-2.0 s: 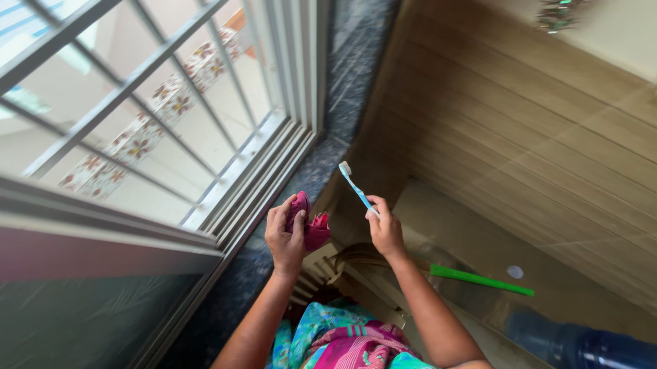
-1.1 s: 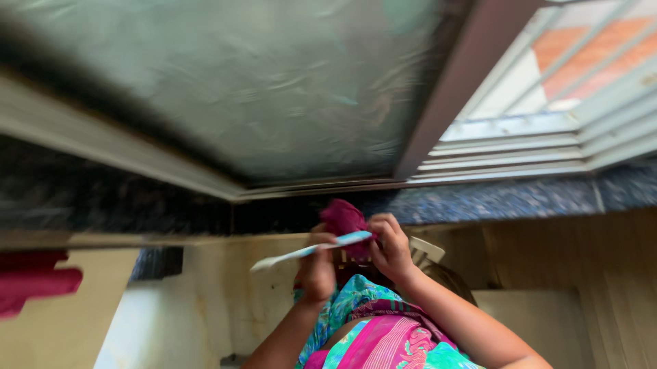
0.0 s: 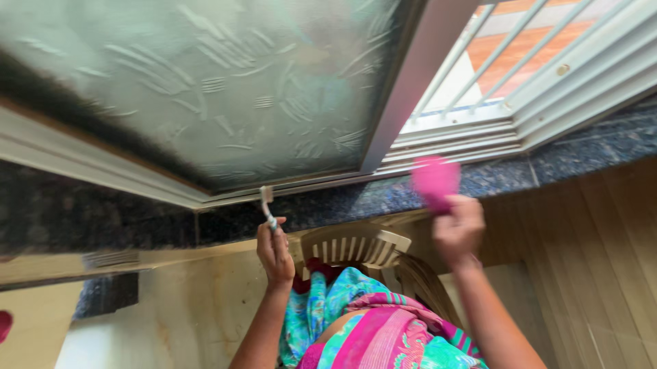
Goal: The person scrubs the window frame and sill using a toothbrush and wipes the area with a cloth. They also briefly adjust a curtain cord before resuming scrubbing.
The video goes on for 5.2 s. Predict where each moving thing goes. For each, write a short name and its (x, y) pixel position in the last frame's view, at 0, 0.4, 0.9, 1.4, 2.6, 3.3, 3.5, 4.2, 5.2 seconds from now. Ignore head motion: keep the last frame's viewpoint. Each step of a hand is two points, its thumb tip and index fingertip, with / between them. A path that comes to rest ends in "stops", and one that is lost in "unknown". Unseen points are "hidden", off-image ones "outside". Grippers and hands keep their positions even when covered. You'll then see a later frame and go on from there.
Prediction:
blue and white toothbrush: (271, 218) (208, 282) (247, 243) (286, 230) (310, 190) (277, 192) (277, 187) (330, 230) (385, 203)
magenta cloth: (435, 184) (223, 187) (468, 191) (327, 202) (489, 187) (348, 205) (457, 196) (487, 199) (444, 224)
left hand: (276, 227)/(285, 222) (219, 285)/(221, 275) (253, 254)/(260, 248) (295, 227)/(296, 227) (297, 193)/(303, 176) (268, 195)/(273, 186) (270, 195)/(273, 187) (330, 236)/(331, 231) (380, 208)/(385, 205)
right hand: (449, 213)/(448, 199) (245, 201)/(224, 188) (473, 194)/(473, 183) (351, 227)/(342, 208) (496, 185)/(487, 182) (351, 203)/(347, 198) (466, 196)/(463, 190) (495, 203)/(490, 198) (414, 222)/(415, 215)

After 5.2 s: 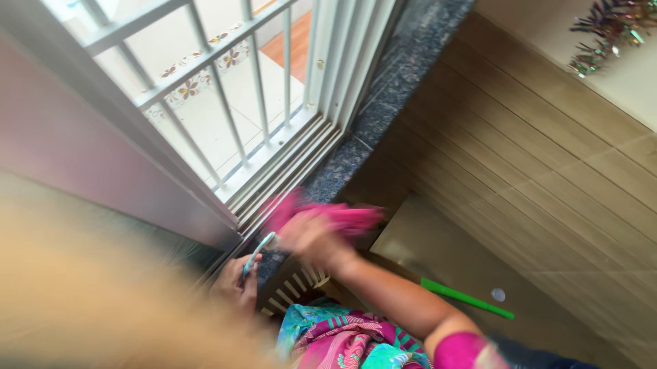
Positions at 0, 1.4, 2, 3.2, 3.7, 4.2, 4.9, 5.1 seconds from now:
blue and white toothbrush: (256, 254) (331, 223) (272, 172) (268, 169) (276, 166) (312, 142) (330, 127) (336, 120)
magenta cloth: (323, 216) (330, 249) (310, 242) (308, 234) (306, 233) (301, 233) (298, 238) (299, 239)
left hand: (254, 264)/(257, 255) (329, 237)/(337, 245) (324, 236)/(324, 227) (314, 225)/(312, 217) (314, 224)/(312, 217) (305, 226)/(303, 217) stops
right hand: (299, 238)/(296, 229) (340, 237)/(332, 227) (292, 176)/(271, 176) (288, 165)/(273, 176) (287, 169)/(274, 176) (325, 149)/(314, 151) (344, 127)/(337, 128) (356, 130)/(347, 121)

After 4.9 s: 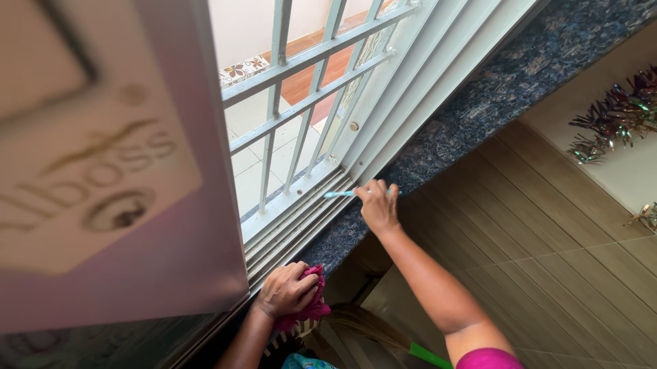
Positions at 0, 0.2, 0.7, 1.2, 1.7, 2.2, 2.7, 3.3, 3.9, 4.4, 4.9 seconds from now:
blue and white toothbrush: (355, 194) (364, 189) (349, 202) (354, 208) (391, 132) (376, 166) (278, 218) (259, 264) outside stops
magenta cloth: (310, 301) (311, 303) (309, 298) (320, 295) (383, 356) hidden outside (174, 364) hidden hidden hidden
left hand: (316, 287)/(314, 280) (317, 286)/(313, 281) (314, 285)/(311, 278) (312, 288)/(311, 282) (318, 202)/(315, 187) (312, 209)/(313, 137) (199, 297)/(214, 283) (208, 349)/(207, 323) outside unknown
right hand: (362, 191)/(355, 190) (375, 196)/(367, 186) (363, 208)/(354, 201) (360, 213)/(356, 200) (369, 139)/(365, 118) (286, 172)/(295, 137) (282, 239)/(272, 222) (271, 264)/(262, 257) unknown

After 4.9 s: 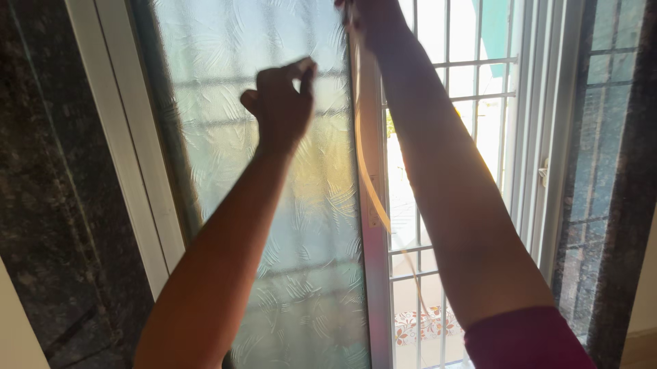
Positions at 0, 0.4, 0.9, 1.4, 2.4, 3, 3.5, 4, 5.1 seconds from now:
thin beige cord: (362, 164) (309, 186) (344, 180) (337, 207) (329, 253) (321, 240) (334, 249) (336, 246) (241, 248)
left hand: (315, 66)/(313, 64) (319, 29)/(317, 58) (319, 29)/(323, 44) (334, 153)/(343, 177) (333, 278)/(338, 294) (332, 269)/(336, 276) (349, 271)/(358, 281) (351, 273)/(357, 287) (247, 279)/(240, 274)
right hand: outside/(337, 3) (328, 78)/(319, 90) (349, 207)/(335, 213) (342, 229)/(335, 249) (346, 333)/(344, 359) (384, 321)/(377, 320) (372, 335)/(362, 348) (374, 348)/(372, 350) (315, 326)/(319, 314)

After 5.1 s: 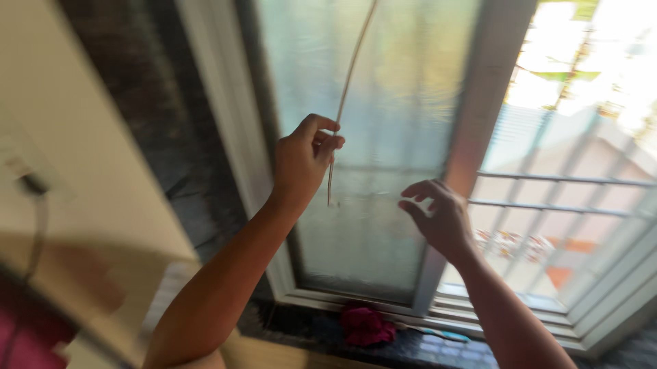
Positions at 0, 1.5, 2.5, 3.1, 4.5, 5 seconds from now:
thin beige cord: (342, 103) (391, 45) (628, 73) hidden hidden hidden
left hand: (344, 136)/(338, 128) (426, 81)/(419, 82) (550, 131)/(557, 106) (544, 84)/(539, 80) outside outside
right hand: (399, 202)/(406, 193) (522, 132)/(523, 124) (563, 120)/(566, 117) (514, 118)/(522, 117) outside outside

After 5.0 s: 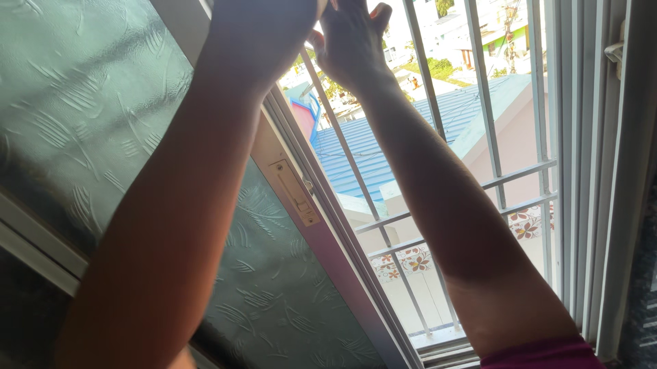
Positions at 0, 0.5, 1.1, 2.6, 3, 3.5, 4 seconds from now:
blue and white toothbrush: outside outside outside (434, 350) (415, 361) (425, 361) (411, 363)
magenta cloth: outside outside (357, 364) outside stops
left hand: (250, 20)/(237, 22) (330, 253)/(323, 244) outside/(347, 353) outside stops
right hand: (310, 27)/outside (397, 124)/(402, 96) outside (445, 352)/(445, 355) (427, 361)/(429, 363) (434, 363)/(435, 367) (425, 364)/outside

